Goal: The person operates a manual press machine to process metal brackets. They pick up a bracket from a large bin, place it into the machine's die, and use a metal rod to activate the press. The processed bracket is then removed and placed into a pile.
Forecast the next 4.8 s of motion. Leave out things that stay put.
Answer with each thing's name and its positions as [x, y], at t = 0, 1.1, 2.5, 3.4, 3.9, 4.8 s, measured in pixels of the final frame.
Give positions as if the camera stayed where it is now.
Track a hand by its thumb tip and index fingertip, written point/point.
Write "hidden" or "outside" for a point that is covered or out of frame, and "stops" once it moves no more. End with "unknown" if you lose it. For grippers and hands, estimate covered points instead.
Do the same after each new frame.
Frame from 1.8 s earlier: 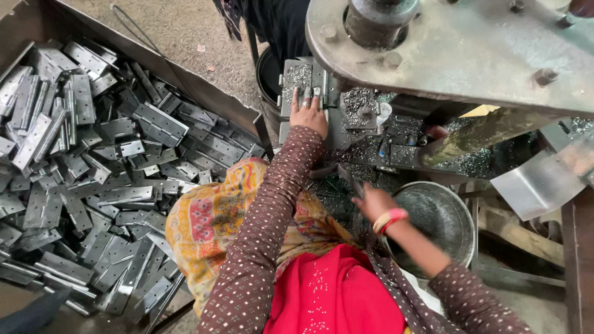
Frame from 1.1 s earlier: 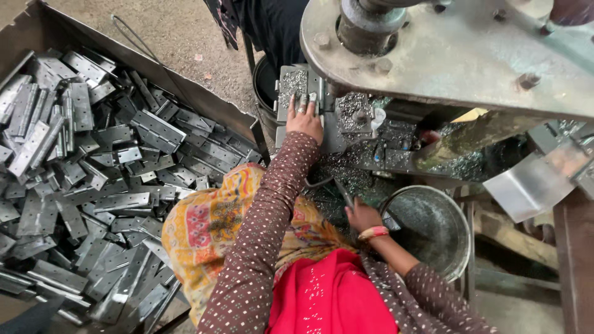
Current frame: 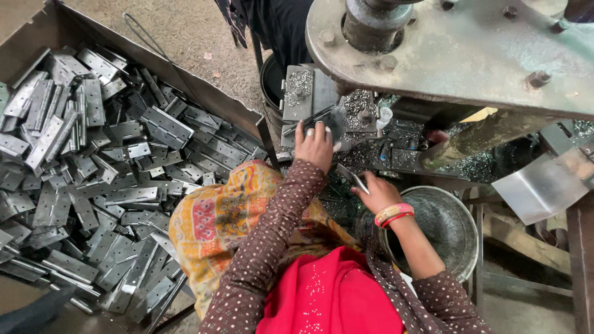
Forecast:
metal press lever rod: [354, 179] [355, 187] [349, 190] [368, 185] [357, 182] [351, 184]
steel hinge bracket: [320, 121] [327, 118] [318, 87] [324, 88] stops
steel hinge bracket: [167, 127] [167, 127] [167, 127] [170, 128] [171, 128] [328, 126]
left hand: [328, 137]/[324, 129] [327, 144]/[321, 140] [326, 123]/[321, 122] [176, 132]/[154, 101] [199, 136]/[201, 134] [331, 154]/[324, 147]
right hand: [353, 188]/[365, 175] [358, 206]/[370, 197] [351, 206]/[364, 199] [369, 201]/[381, 192] [355, 196]/[370, 189] [354, 202]/[368, 194]

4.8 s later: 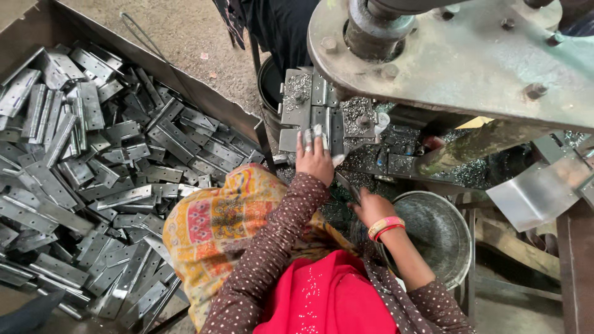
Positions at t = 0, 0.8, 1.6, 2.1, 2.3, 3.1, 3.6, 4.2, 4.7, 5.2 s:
steel hinge bracket: [327, 128] [321, 105] [322, 113] [321, 96] [319, 90] [328, 149] [308, 128] [321, 126] [322, 108] [322, 101]
left hand: [329, 156]/[322, 149] [324, 140]/[318, 135] [322, 147]/[316, 144] [323, 140]/[321, 141] [321, 127]/[319, 126] [328, 170]/[326, 162] [332, 145]/[324, 135] [325, 154]/[317, 145] [324, 140]/[317, 134] [324, 133]/[322, 130]
right hand: [351, 204]/[365, 197] [349, 205]/[360, 201] [350, 212]/[361, 204] [348, 208]/[358, 201] [355, 203]/[365, 195] [350, 196]/[360, 183] [349, 196]/[361, 187] [352, 207]/[360, 193] stops

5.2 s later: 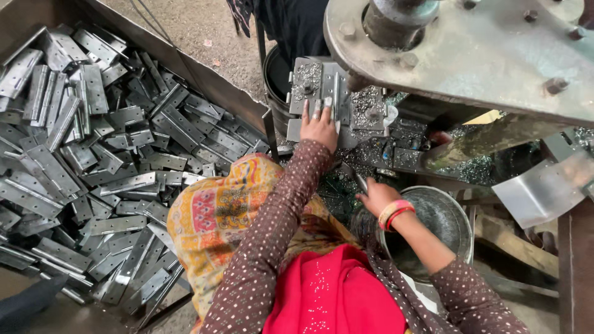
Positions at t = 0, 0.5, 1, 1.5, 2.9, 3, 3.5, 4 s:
metal press lever rod: [359, 181] [359, 184] [352, 188] [349, 173] [352, 175] [353, 175] [349, 180] [357, 177]
steel hinge bracket: [334, 96] [332, 89] hidden hidden [339, 84] [339, 84] [339, 84] hidden
steel hinge bracket: hidden hidden hidden hidden [296, 118] [313, 120] [330, 112] [335, 110]
left hand: [333, 129]/[330, 126] [332, 127]/[328, 125] [326, 132]/[325, 122] [167, 156]/[145, 145] [278, 121]/[282, 113] [310, 139]/[301, 122] [331, 137]/[325, 123] [339, 139]/[329, 136]

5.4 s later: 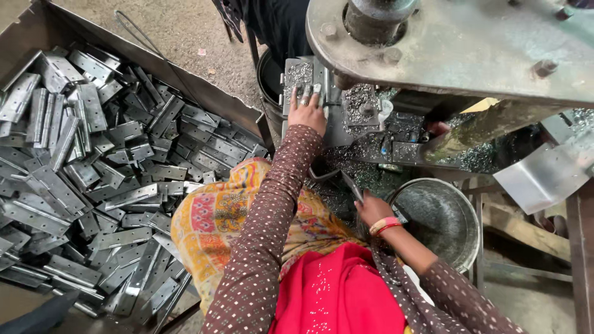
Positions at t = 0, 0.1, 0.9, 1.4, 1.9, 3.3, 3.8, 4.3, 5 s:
metal press lever rod: [353, 187] [355, 179] [354, 170] [356, 173] [355, 182] [353, 186] [355, 186] [362, 177] [361, 174]
steel hinge bracket: [325, 89] [327, 85] [315, 125] [330, 117] [329, 117] [330, 90] [327, 79] stops
left hand: [327, 109]/[323, 105] [329, 114]/[325, 110] [334, 131]/[331, 125] [338, 143]/[324, 135] [333, 144]/[324, 138] [333, 135]/[326, 135] [326, 125]/[326, 121] [213, 114]/[201, 121] [206, 136]/[198, 136]
right hand: [356, 201]/[367, 198] [359, 194]/[371, 190] [356, 188]/[369, 182] [356, 190]/[370, 185] [359, 197]/[372, 192] [353, 206]/[363, 199] [355, 202]/[367, 196] [360, 192]/[375, 183] [360, 189]/[374, 186]

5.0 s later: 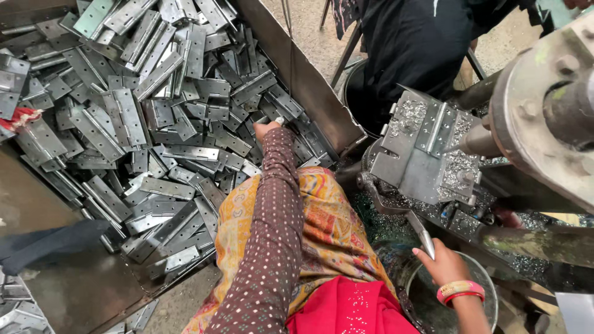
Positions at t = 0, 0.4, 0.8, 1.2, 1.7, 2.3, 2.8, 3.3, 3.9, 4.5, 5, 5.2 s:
metal press lever rod: [421, 234] [419, 229] [414, 230] [414, 229] [415, 234] [405, 227] [408, 227] [408, 225] [401, 229] [420, 230] stops
steel hinge bracket: [269, 121] [271, 142] [280, 129] [369, 169] [415, 159] [415, 163] [422, 146] [427, 134] [425, 126] [422, 183] [390, 169] [396, 160]
left hand: [276, 125]/[266, 121] [282, 143]/[271, 139] [276, 139]/[267, 133] [362, 195]/[360, 190] [401, 196]/[396, 185] [403, 200]/[397, 191] [410, 182]/[405, 176] [411, 178]/[408, 171] [419, 159]/[415, 153] [420, 210]/[423, 194] [428, 184]/[427, 177] [404, 182]/[393, 168]
right hand: [415, 250]/[429, 251] [413, 246]/[428, 245] [409, 249]/[423, 247] [410, 249]/[424, 249] [408, 249]/[423, 248] [401, 252]/[414, 248] [403, 245]/[416, 242] [401, 246]/[416, 243] [397, 248]/[409, 249] [430, 239]/[444, 231] [426, 242]/[443, 233] [428, 244]/[439, 236]

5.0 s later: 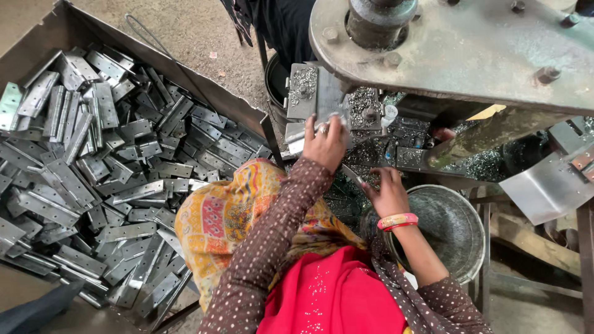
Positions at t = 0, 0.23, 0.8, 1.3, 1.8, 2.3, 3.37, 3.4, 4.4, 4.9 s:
metal press lever rod: [355, 177] [358, 178] [353, 191] [354, 193] [355, 184] [356, 182] stops
steel hinge bracket: [311, 135] [313, 126] [329, 118] [330, 104] [330, 93] [328, 86] stops
steel hinge bracket: hidden hidden hidden hidden hidden hidden [183, 172] [185, 171] [311, 134] [334, 120]
left hand: [339, 134]/[338, 129] [320, 141]/[308, 133] [332, 144]/[323, 139] [332, 135]/[324, 132] [332, 130]/[327, 131] [332, 117]/[326, 119] [180, 178]/[186, 171] [182, 178]/[187, 172] [317, 172]/[306, 149] [340, 145]/[326, 143]
right hand: [364, 185]/[375, 171] [365, 186]/[373, 175] [355, 207]/[367, 201] [356, 205]/[368, 202] [356, 200]/[368, 196] [357, 200]/[371, 197] [360, 198]/[372, 194] [360, 198]/[371, 194] [357, 202]/[372, 194] [362, 200]/[373, 192]

